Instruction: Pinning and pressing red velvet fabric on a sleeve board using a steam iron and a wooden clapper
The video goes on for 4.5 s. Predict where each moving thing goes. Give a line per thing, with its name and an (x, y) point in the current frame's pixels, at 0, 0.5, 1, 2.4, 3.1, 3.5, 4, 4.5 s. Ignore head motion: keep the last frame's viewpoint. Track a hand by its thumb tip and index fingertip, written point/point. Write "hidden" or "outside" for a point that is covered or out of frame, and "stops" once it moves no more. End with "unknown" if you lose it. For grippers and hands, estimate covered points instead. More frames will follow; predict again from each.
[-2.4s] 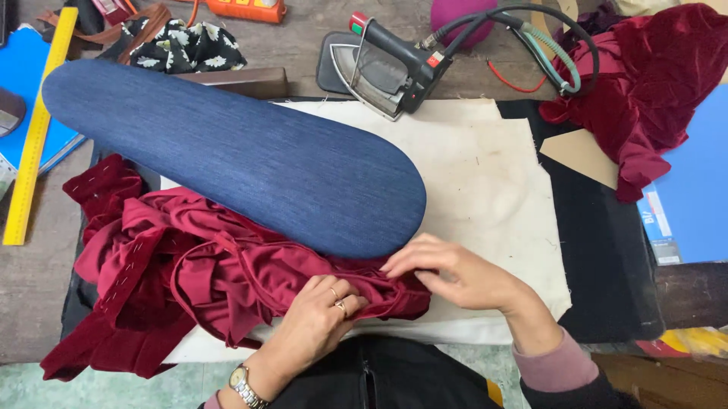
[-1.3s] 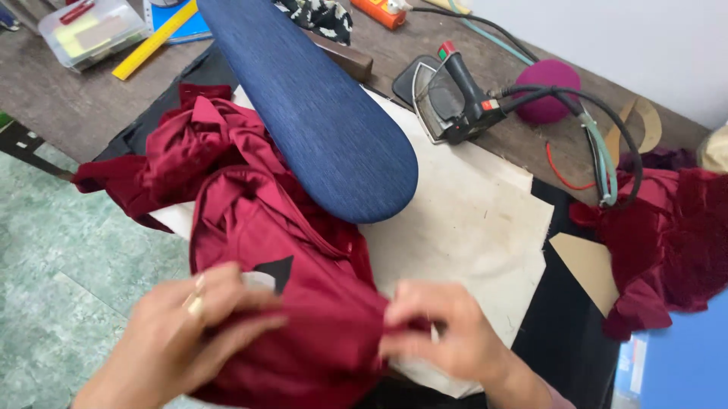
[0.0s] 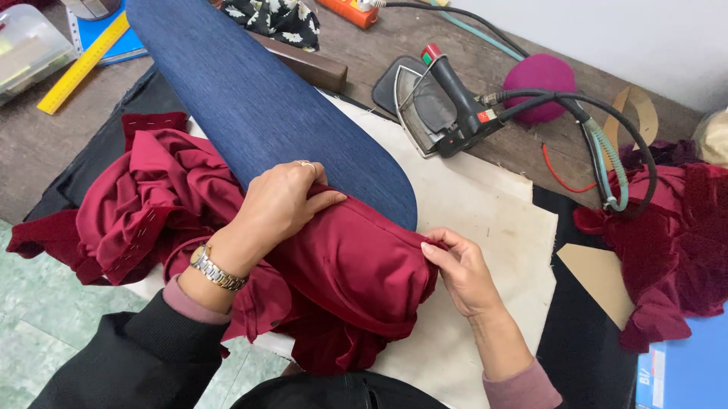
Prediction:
red velvet garment with lining: (290, 256) (288, 258) (283, 257) (281, 250) (261, 260) (260, 266) (245, 262) (243, 258)
steam iron: (441, 108) (441, 108) (441, 108) (486, 144) (444, 234) (509, 253) (394, 209) (493, 225)
left hand: (341, 199)/(320, 194) (325, 202)/(302, 200) (327, 203)/(301, 201) (325, 201)/(294, 200) (323, 203)/(291, 203) (321, 204)/(294, 199) (293, 200)/(284, 185) (290, 198)/(280, 189)
right hand: (419, 245)/(418, 240) (406, 231)/(413, 228) (407, 221)/(403, 185) (483, 84)/(495, 131) (445, 250)/(484, 235) (508, 254)/(520, 239) (374, 219)/(434, 196) (479, 193)/(484, 211)

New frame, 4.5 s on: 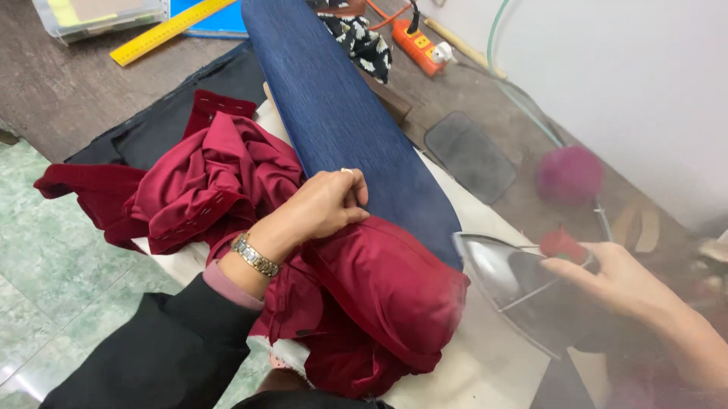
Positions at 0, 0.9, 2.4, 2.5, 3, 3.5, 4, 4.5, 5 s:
red velvet garment with lining: (307, 261) (315, 266) (282, 263) (281, 262) (282, 247) (293, 254) (298, 255) (298, 257) (292, 258)
steam iron: (535, 290) (484, 165) (497, 172) stops
left hand: (365, 217)/(359, 207) (376, 212)/(376, 204) (380, 290)/(385, 285) (380, 288)/(384, 293) (382, 248)/(381, 245) (394, 270)/(390, 265) (397, 289)/(387, 289) (394, 288)/(386, 284) (391, 267)/(391, 262)
right hand: (546, 261)/(541, 277) (477, 133)/(487, 114) (466, 328)/(466, 328) (484, 334)/(486, 333) (460, 281)/(458, 275) (460, 297)/(462, 288) (466, 306)/(465, 302) (464, 303)/(464, 302) (462, 295)/(463, 286)

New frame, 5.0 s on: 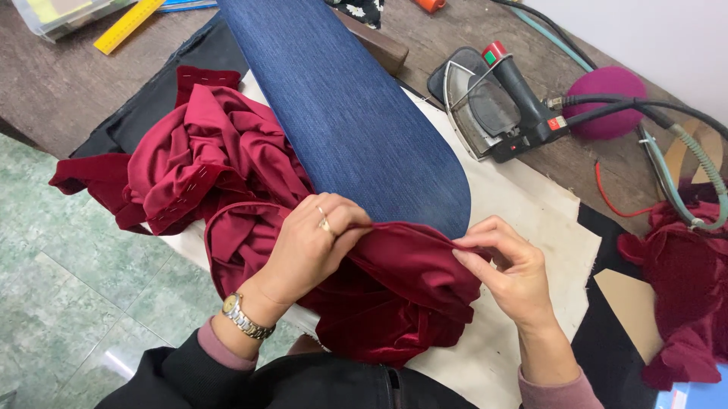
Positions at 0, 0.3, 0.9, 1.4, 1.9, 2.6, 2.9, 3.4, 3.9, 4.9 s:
red velvet garment with lining: (259, 227) (259, 227) (254, 229) (250, 230) (314, 254) (265, 231) (269, 228) (278, 228) (283, 221) (290, 225)
left hand: (367, 228)/(365, 222) (362, 220)/(365, 201) (357, 207)/(367, 201) (337, 205)/(349, 199) (321, 211)/(315, 204) (383, 234)/(369, 214) (386, 227)/(371, 219) (401, 225)/(385, 218) (411, 230)/(400, 224) (414, 229)/(404, 228)
right hand: (456, 252)/(455, 241) (455, 242)/(453, 233) (441, 238)/(440, 234) (445, 234)/(443, 233) (448, 235)/(444, 234) (446, 235)/(443, 231) (446, 229)/(449, 224) (449, 227)/(455, 222) (435, 234)/(439, 232) (456, 236)/(457, 233)

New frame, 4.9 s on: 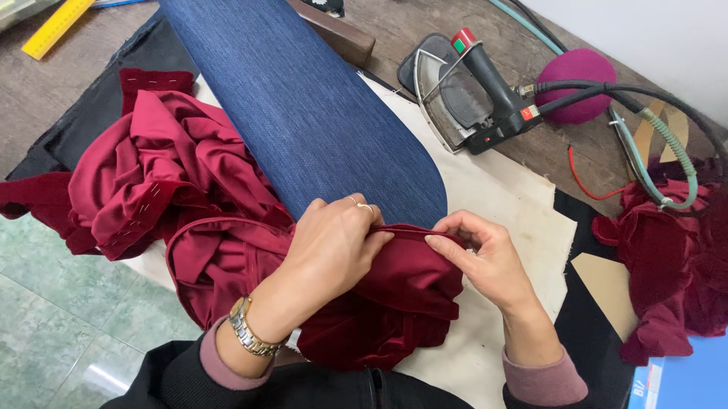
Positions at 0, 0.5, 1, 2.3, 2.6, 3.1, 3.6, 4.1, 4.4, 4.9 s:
red velvet garment with lining: (250, 244) (247, 239) (250, 239) (226, 247) (226, 247) (224, 236) (206, 236) (244, 311) (219, 279) (222, 275)
steam iron: (470, 98) (470, 98) (470, 98) (495, 196) (455, 204) (529, 163) (460, 97) (466, 101) stops
left hand: (385, 238)/(374, 237) (378, 227)/(360, 230) (374, 233)/(351, 235) (358, 222)/(341, 215) (356, 225)/(339, 217) (357, 222)/(340, 214) (350, 218)/(333, 210) (267, 231)/(251, 251) (319, 302)/(315, 290) (289, 277)/(302, 289)
right hand: (429, 240)/(430, 236) (438, 228)/(446, 221) (504, 96)/(528, 75) (533, 220)/(547, 195) (475, 248)/(508, 198) (538, 131)/(581, 146) (448, 55)/(467, 75) (449, 236)/(457, 242) (400, 333)/(417, 306) (403, 324)/(410, 309)

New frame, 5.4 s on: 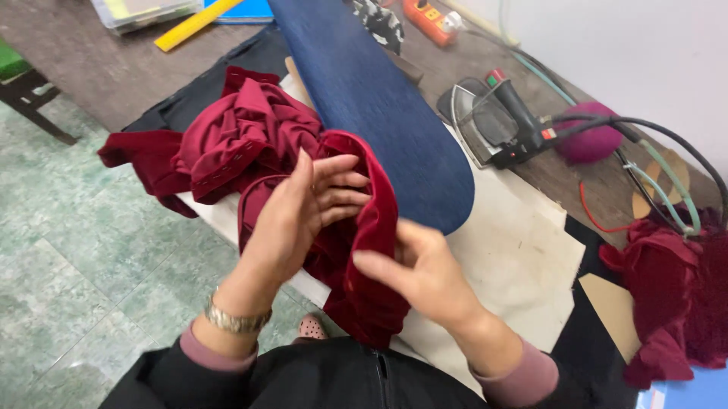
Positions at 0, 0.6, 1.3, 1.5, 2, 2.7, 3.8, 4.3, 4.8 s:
red velvet garment with lining: (273, 182) (292, 199) (345, 121) (332, 164) (338, 147) (359, 196) (331, 172) stops
left hand: (303, 155)/(358, 162) (343, 247)/(343, 216) unknown
right hand: (357, 257)/(357, 239) (407, 111)/(409, 106) (517, 161)/(512, 144) (480, 153)/(462, 143) (420, 188)/(425, 123) (564, 278)/(540, 261) (483, 193)/(479, 190) (477, 193)/(476, 189) (483, 194)/(480, 192)

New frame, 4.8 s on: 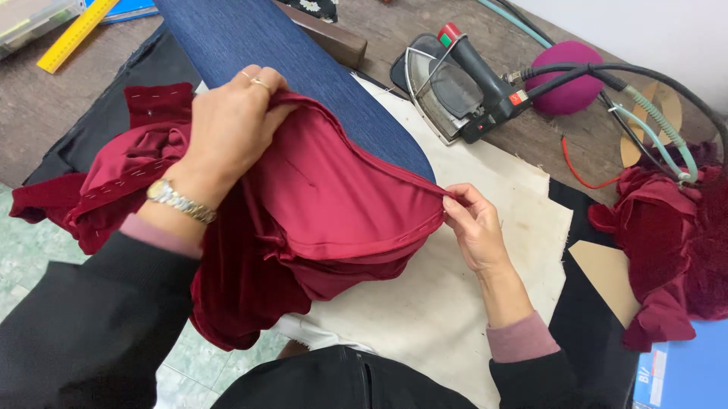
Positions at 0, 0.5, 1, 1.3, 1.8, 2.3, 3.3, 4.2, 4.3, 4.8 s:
red velvet garment with lining: (256, 222) (239, 215) (230, 215) (241, 211) (245, 210) (249, 198) (243, 205) (226, 211) (217, 214) (192, 229)
steam iron: (458, 89) (458, 89) (458, 89) (458, 89) (458, 89) (458, 89) (538, 190) (492, 269) (484, 269) (455, 278)
left hand: (290, 105)/(276, 93) (365, 215)/(373, 203) (314, 187)/(329, 159) (371, 217)/(389, 192) (387, 217)/(404, 206) (388, 217)/(413, 198) (382, 211)/(402, 197) (356, 188)/(375, 183) (355, 185)/(372, 184) (342, 179)/(364, 190)
right hand: (446, 201)/(443, 197) (425, 198)/(431, 177) (450, 182)/(451, 167) (437, 199)/(428, 179) (435, 193)/(436, 176) (505, 94)/(517, 75) (555, 149)/(575, 200) (513, 255)/(548, 270) (507, 253)/(534, 268) (460, 277)/(511, 283)

